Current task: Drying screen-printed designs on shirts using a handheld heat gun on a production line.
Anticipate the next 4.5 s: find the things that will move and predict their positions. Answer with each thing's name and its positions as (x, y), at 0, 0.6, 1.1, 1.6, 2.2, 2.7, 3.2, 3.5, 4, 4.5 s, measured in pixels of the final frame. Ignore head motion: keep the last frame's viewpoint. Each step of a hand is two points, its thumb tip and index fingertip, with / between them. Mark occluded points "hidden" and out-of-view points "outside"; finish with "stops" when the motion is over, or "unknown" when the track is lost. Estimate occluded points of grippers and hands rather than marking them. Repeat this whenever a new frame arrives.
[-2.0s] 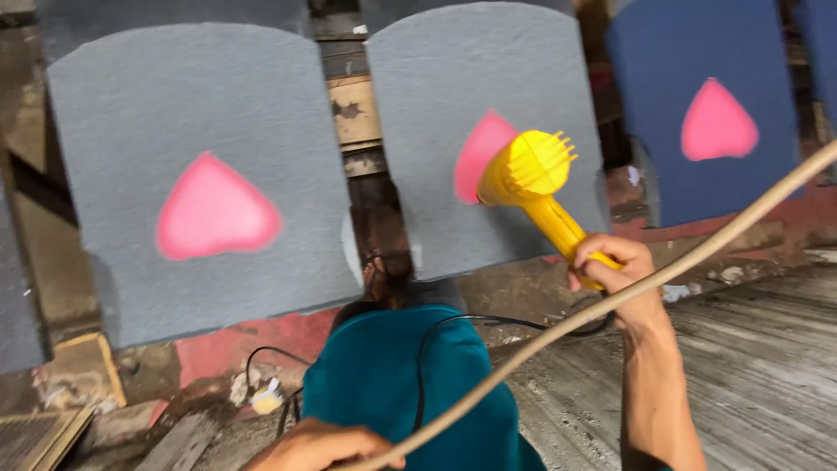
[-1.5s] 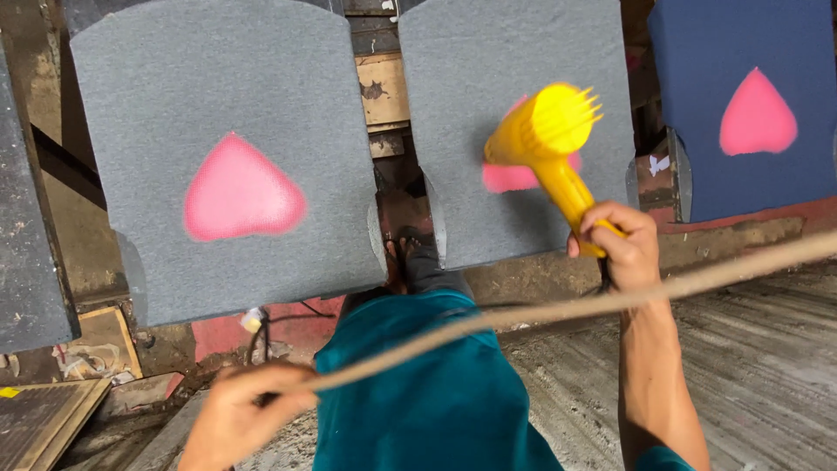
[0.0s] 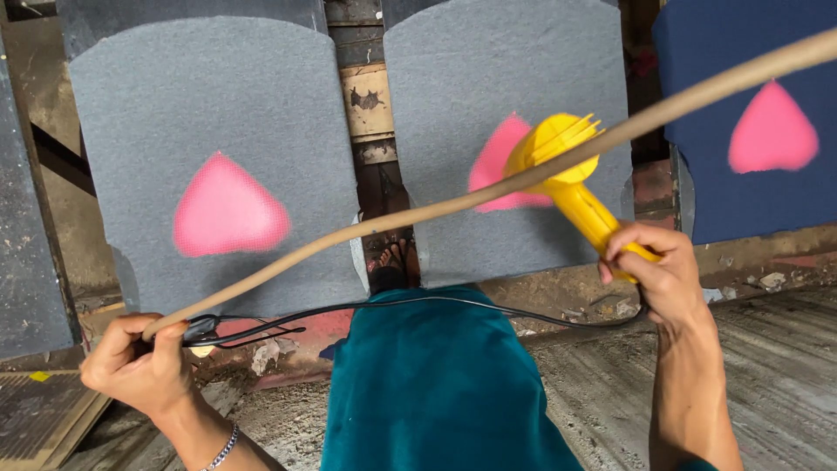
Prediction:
yellow heat gun: (560, 167) (562, 112) (568, 138) (553, 171) (582, 193) (597, 214) (597, 199) (609, 207) (631, 165) (649, 177)
beige extension cable: (484, 196) (490, 198) (493, 201) (485, 195) (483, 202) (476, 196) (437, 192) (441, 196) (439, 191) (491, 199)
left hand: (176, 323)/(164, 324) (188, 330)/(175, 329) (202, 332)/(181, 335) (193, 336)/(178, 337) (189, 340)/(173, 340) (189, 333)/(177, 343) (182, 329)/(172, 337) (186, 328)/(175, 332) (201, 328)/(184, 331) (216, 345)/(195, 347)
right hand: (611, 262)/(607, 261) (597, 206)/(594, 205) (616, 228)/(612, 227) (607, 263)/(604, 263) (617, 287)/(613, 286) (636, 310)/(632, 307) (637, 291)/(627, 289) (651, 297)/(646, 296) (649, 256)/(649, 256) (674, 268)/(671, 266)

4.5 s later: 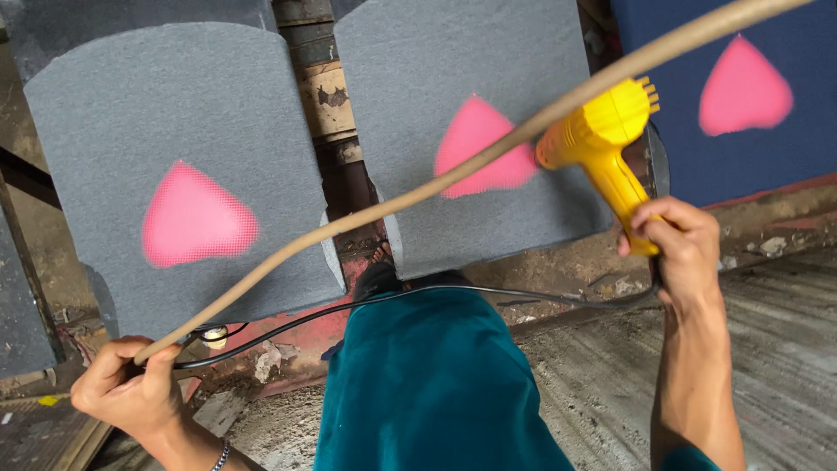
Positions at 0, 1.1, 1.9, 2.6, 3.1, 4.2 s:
yellow heat gun: (602, 137) (538, 64) (503, 84) (546, 135) (400, 150) (107, 234)
beige extension cable: (451, 178) (468, 205) (463, 196) (462, 228) (388, 440) outside
left hand: (171, 346)/(155, 350) (190, 363)/(162, 359) (209, 350)/(182, 348) (208, 386)/(181, 386) outside outside
right hand: (635, 230)/(632, 227) (586, 150)/(582, 144) (565, 175)/(564, 172) (601, 231)/(589, 230) (474, 250)/(464, 231) (163, 331)/(152, 336)

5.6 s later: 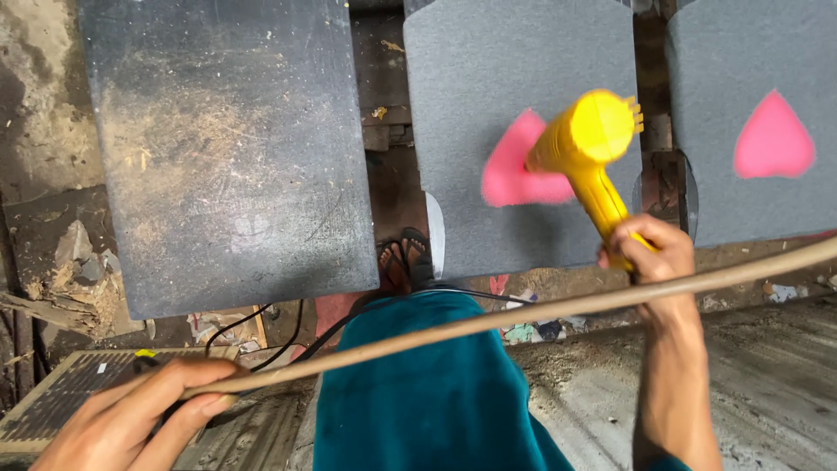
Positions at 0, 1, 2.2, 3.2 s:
yellow heat gun: (583, 148) (588, 131) (630, 180) (613, 201)
beige extension cable: (523, 314) (522, 296) (504, 279) (495, 312)
left hand: (224, 405)/(233, 371) (210, 385)/(209, 374) (180, 371)/(185, 364) (147, 402)/(155, 371)
right hand: (616, 243)/(614, 251) (620, 230)/(622, 232) (651, 281)/(648, 279) (655, 292)/(650, 285)

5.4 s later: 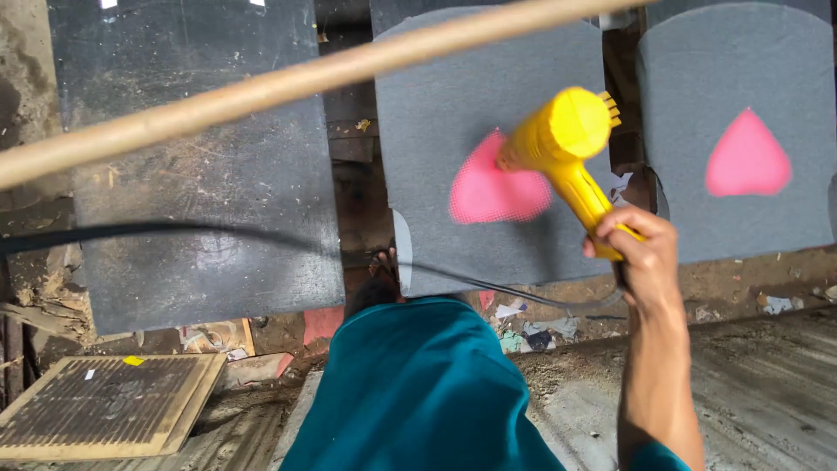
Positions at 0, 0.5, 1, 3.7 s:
yellow heat gun: (562, 144) (573, 130) (533, 159) outside
right hand: (603, 236)/(602, 236) (606, 225)/(606, 226) (590, 244)/(587, 245) outside

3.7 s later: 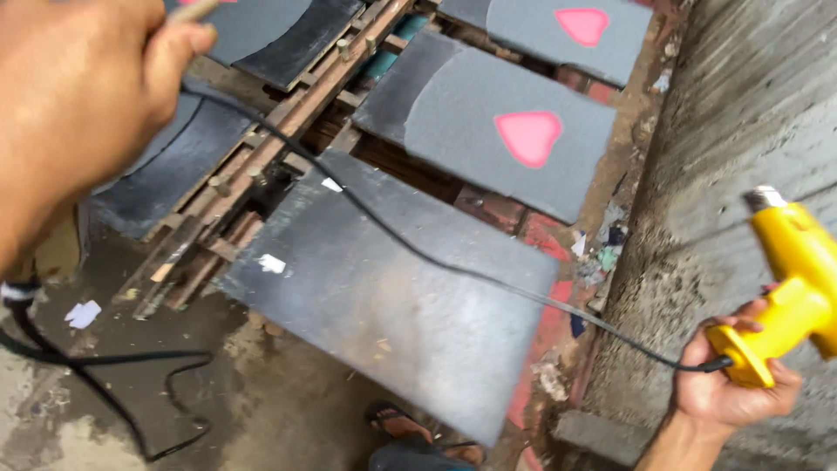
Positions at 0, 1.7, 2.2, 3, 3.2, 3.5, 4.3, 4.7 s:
yellow heat gun: (800, 277) outside outside outside outside outside outside outside
beige extension cable: (194, 10) hidden outside outside outside outside outside outside
right hand: (774, 363)/(779, 290) outside outside outside outside outside outside outside

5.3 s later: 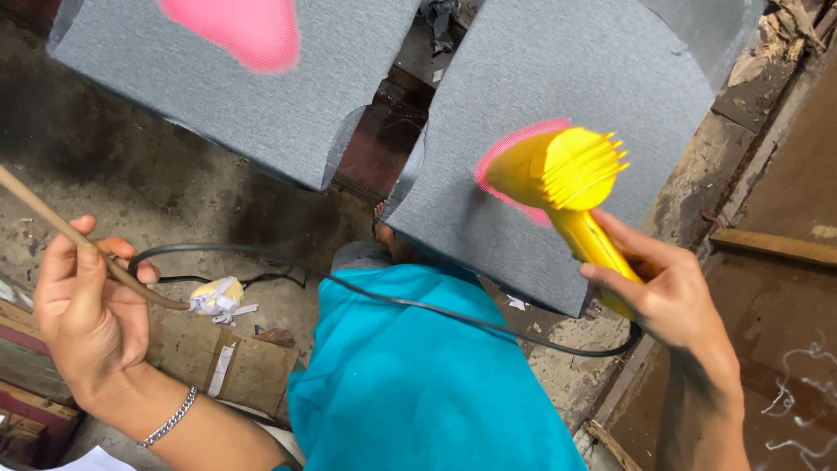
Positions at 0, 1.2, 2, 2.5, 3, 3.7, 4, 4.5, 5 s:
yellow heat gun: (562, 183) (577, 188) (560, 162) (613, 133) (605, 159) (636, 158) (651, 146) (654, 176) (655, 200)
beige extension cable: (76, 238) (71, 242) (96, 203) (66, 186) (67, 159) (75, 150) (85, 158) (95, 163) (57, 146)
left hand: (88, 247)/(89, 228) (17, 213)/(67, 226) (95, 198)/(90, 189) (75, 187)/(86, 182) (109, 146)/(114, 166) (120, 136)/(128, 174) (127, 139)/(138, 177) (127, 138)/(142, 178) (121, 143)/(128, 176)
right hand: (587, 277)/(592, 216) (591, 275)/(601, 218) (579, 254)/(590, 199) (605, 228)/(625, 175) (614, 245)/(626, 193) (632, 242)/(651, 187) (638, 234)/(663, 185) (648, 263)/(671, 210) (649, 294)/(669, 244)

